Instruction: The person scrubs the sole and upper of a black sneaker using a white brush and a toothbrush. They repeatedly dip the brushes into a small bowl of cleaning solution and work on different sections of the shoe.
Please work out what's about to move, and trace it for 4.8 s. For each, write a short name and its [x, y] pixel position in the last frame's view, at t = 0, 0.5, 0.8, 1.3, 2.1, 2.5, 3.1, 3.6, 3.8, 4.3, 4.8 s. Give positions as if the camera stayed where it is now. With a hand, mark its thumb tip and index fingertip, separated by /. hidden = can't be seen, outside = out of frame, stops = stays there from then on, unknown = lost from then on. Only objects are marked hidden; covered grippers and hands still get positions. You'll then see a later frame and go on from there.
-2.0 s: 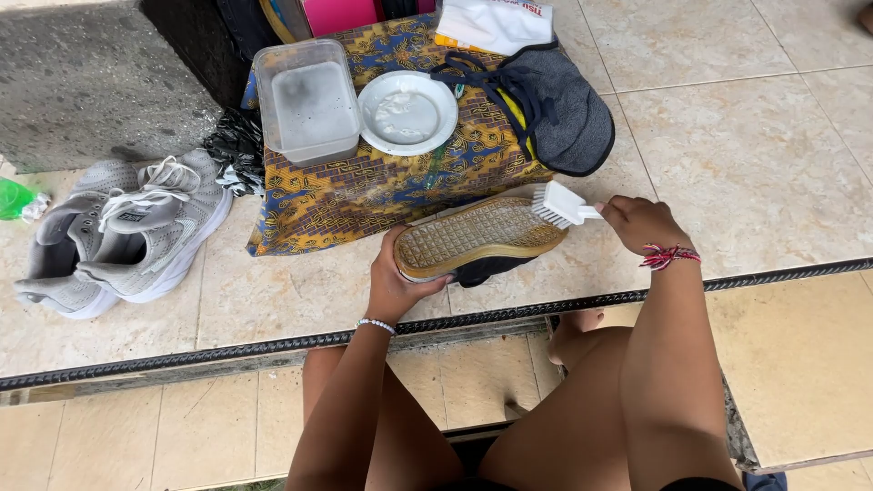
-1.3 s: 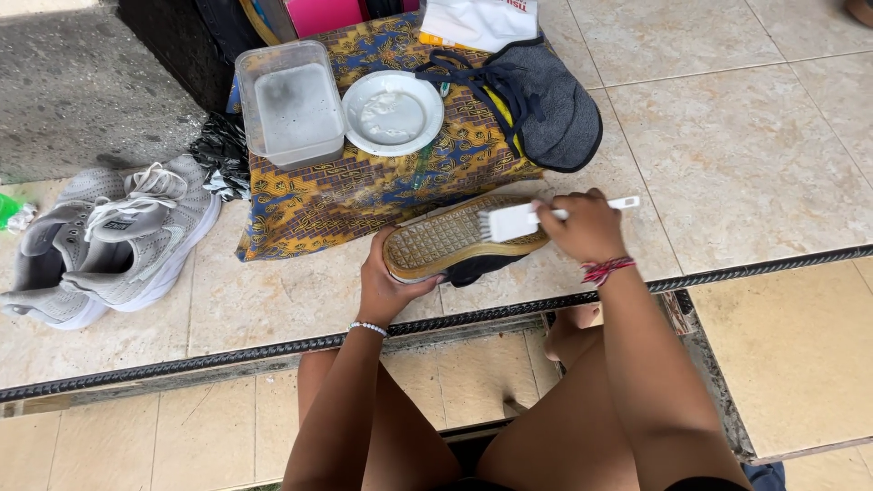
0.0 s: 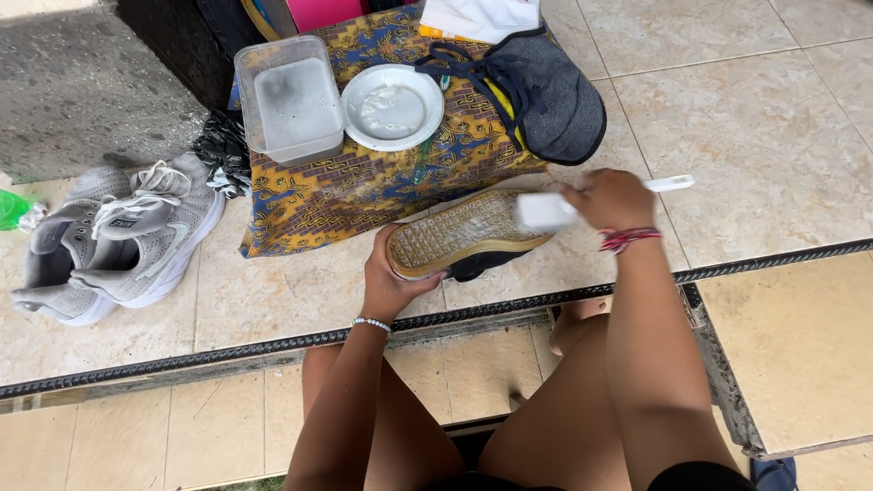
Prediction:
white scrub brush: [566, 206] [559, 198] [489, 221] [481, 213] [436, 233] [566, 193] [572, 220] [574, 198] [463, 223] [484, 200] [526, 202]
left hand: [441, 273]/[398, 222] [441, 271]/[399, 224] [444, 273]/[400, 223] [443, 272]/[400, 221] [444, 274]/[400, 222] [443, 273]/[401, 223] [444, 272]/[401, 222] [432, 277]/[390, 234] [428, 278]/[390, 231] [375, 233]/[375, 229] [382, 250]/[393, 232]
right hand: [560, 190]/[583, 207] [547, 183]/[579, 198] [479, 206]/[506, 204] [466, 199]/[498, 203] [423, 219]/[456, 214] [561, 179]/[591, 182] [561, 204]/[590, 211] [567, 183]/[598, 192] [447, 209]/[474, 215] [471, 185]/[493, 195] [516, 194]/[538, 193]

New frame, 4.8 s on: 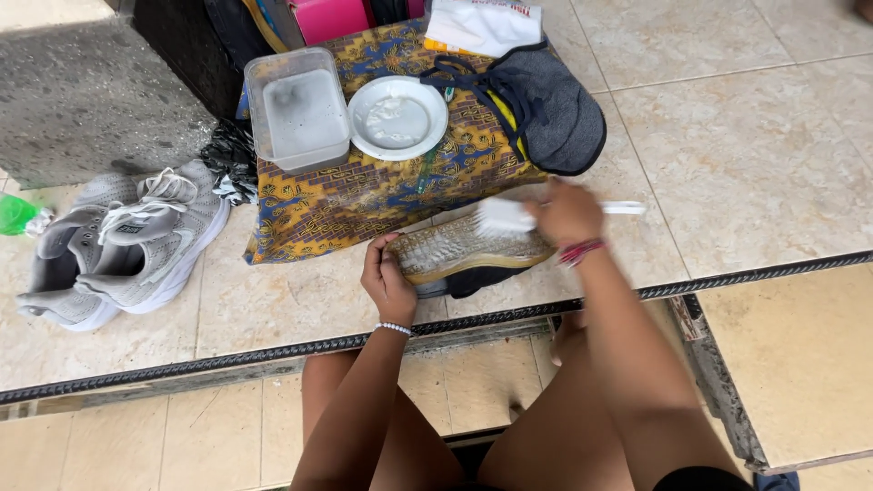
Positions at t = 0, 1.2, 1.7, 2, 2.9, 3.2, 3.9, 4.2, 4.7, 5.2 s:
white scrub brush: [529, 214] [445, 229] [422, 242] [488, 213] [477, 247] [577, 223] [541, 241] [530, 231] [528, 231] [553, 227]
right hand: [520, 206]/[540, 205] [434, 213]/[463, 218] [411, 225]/[441, 230] [480, 203]/[506, 207] [470, 231]/[493, 237] [576, 212]/[598, 216] [534, 230]/[551, 232] [528, 218]/[549, 224] [517, 219]/[542, 225] [545, 216]/[572, 221]

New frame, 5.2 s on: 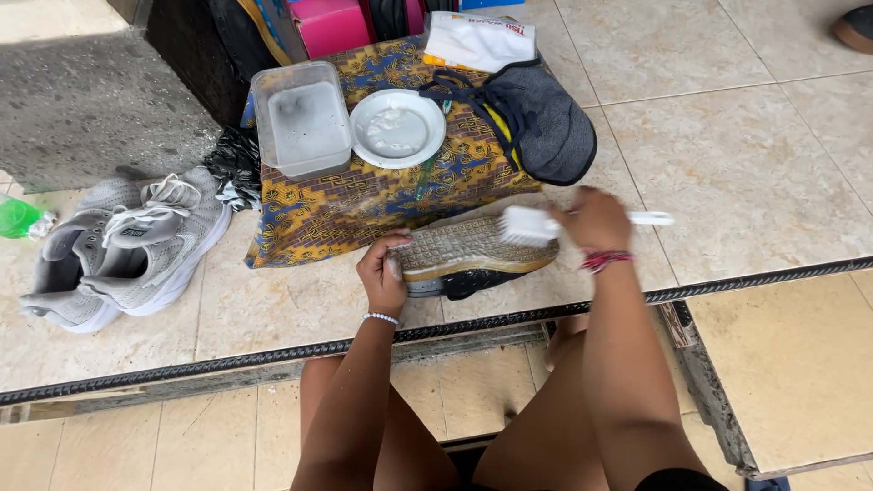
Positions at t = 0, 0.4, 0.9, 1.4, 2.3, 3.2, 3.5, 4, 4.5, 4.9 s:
white scrub brush: [552, 222] [475, 231] [494, 228] [483, 224] [557, 231] [482, 221] [514, 228] [525, 228] [554, 234] [550, 231]
right hand: [545, 211]/[571, 216] [469, 232]/[489, 230] [484, 227]/[506, 220] [472, 217]/[493, 222] [547, 221]/[571, 225] [477, 207]/[498, 216] [503, 215]/[524, 220] [512, 216]/[539, 213] [545, 221]/[569, 226] [539, 218]/[566, 224]

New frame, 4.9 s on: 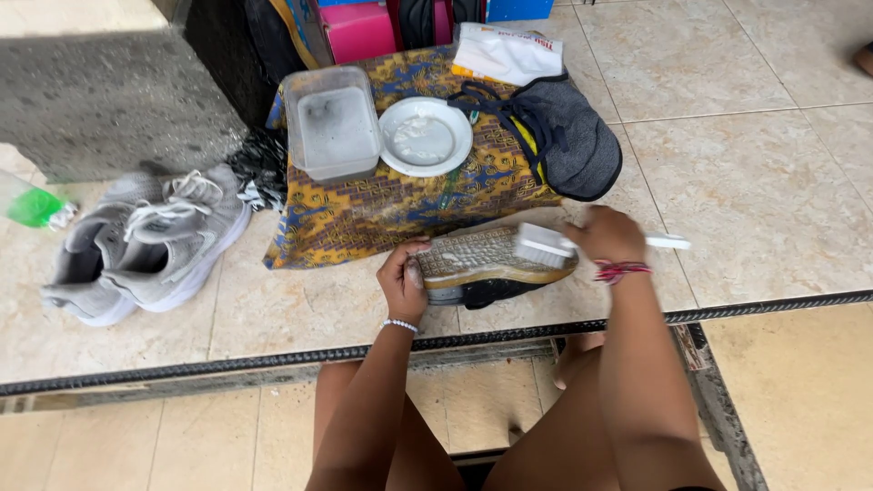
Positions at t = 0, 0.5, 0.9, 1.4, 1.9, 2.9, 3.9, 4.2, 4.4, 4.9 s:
black sneaker with tan sole: [491, 265] [488, 267] [484, 268] [484, 272] [484, 271] [488, 267] [491, 275] [468, 266] [460, 270] [459, 266]
white scrub brush: [567, 243] [531, 243] [506, 243] [501, 245] [504, 247] [507, 239] [542, 249] [556, 238] [507, 251] [513, 244]
left hand: [410, 259]/[428, 249] [412, 260]/[427, 249] [410, 258]/[425, 247] [410, 259]/[425, 248] [410, 259]/[427, 248] [414, 260]/[430, 248] [412, 267]/[430, 255] [385, 275]/[401, 262] [382, 272]/[398, 258] [385, 263]/[401, 253]
right hand: [558, 229]/[583, 237] [523, 230]/[543, 237] [501, 225]/[522, 232] [495, 229]/[515, 239] [501, 230]/[517, 245] [495, 226]/[519, 235] [525, 234]/[550, 240] [542, 225]/[563, 231] [493, 241]/[516, 244] [494, 228]/[517, 238]

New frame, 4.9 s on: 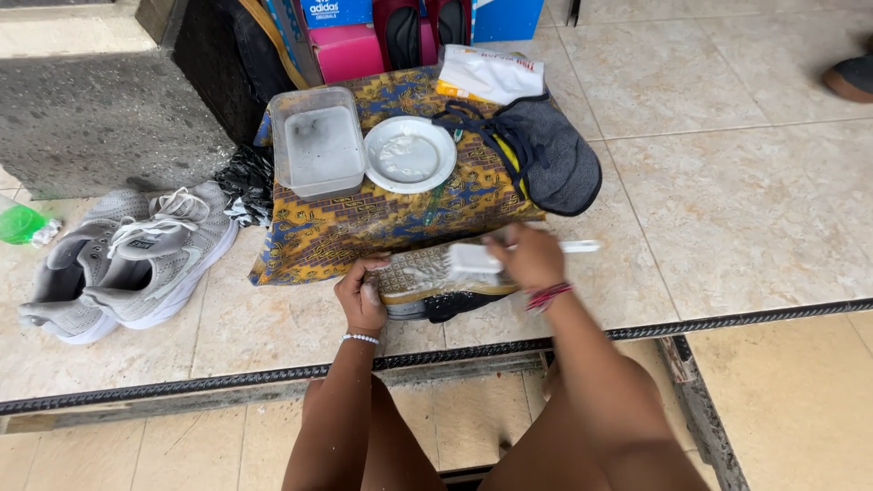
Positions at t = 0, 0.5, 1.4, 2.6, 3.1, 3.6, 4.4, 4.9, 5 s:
black sneaker with tan sole: [445, 278] [451, 275] [457, 278] [457, 285] [462, 285] [454, 283] [463, 278] [467, 291] [473, 287]
white scrub brush: [498, 256] [499, 248] [553, 241] [455, 276] [557, 252] [485, 283] [532, 243] [504, 251] [540, 246]
left hand: [372, 275]/[388, 265] [376, 275]/[390, 263] [378, 288]/[385, 267] [369, 287]/[387, 268] [370, 287]/[385, 269] [370, 287]/[384, 269] [378, 284]/[389, 269] [386, 287]/[396, 275] [387, 289]/[395, 275]
right hand: [479, 241]/[502, 250] [486, 237]/[506, 244] [545, 227]/[570, 238] [443, 264]/[468, 268] [546, 238]/[575, 249] [476, 269]/[501, 272] [520, 231]/[544, 241] [486, 238]/[509, 246] [532, 235]/[560, 242]

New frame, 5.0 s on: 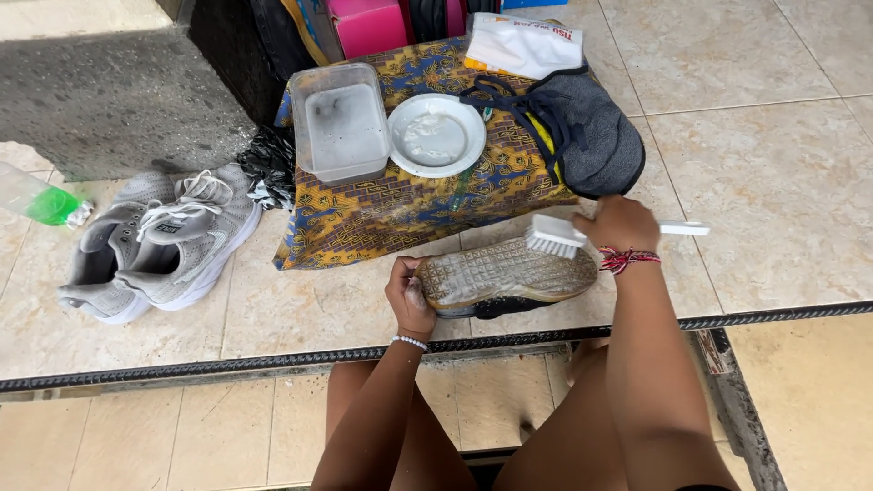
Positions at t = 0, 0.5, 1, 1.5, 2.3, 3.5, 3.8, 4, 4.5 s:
white scrub brush: [578, 232] [569, 235] [546, 245] [533, 254] [529, 241] [516, 265] [601, 254] [504, 266] [500, 261]
right hand: [570, 221]/[599, 228] [555, 227]/[582, 231] [529, 228]/[553, 240] [516, 238]/[535, 247] [513, 229]/[530, 236] [502, 251]/[531, 257] [586, 244]/[616, 251] [491, 249]/[521, 254] [488, 245]/[517, 253]

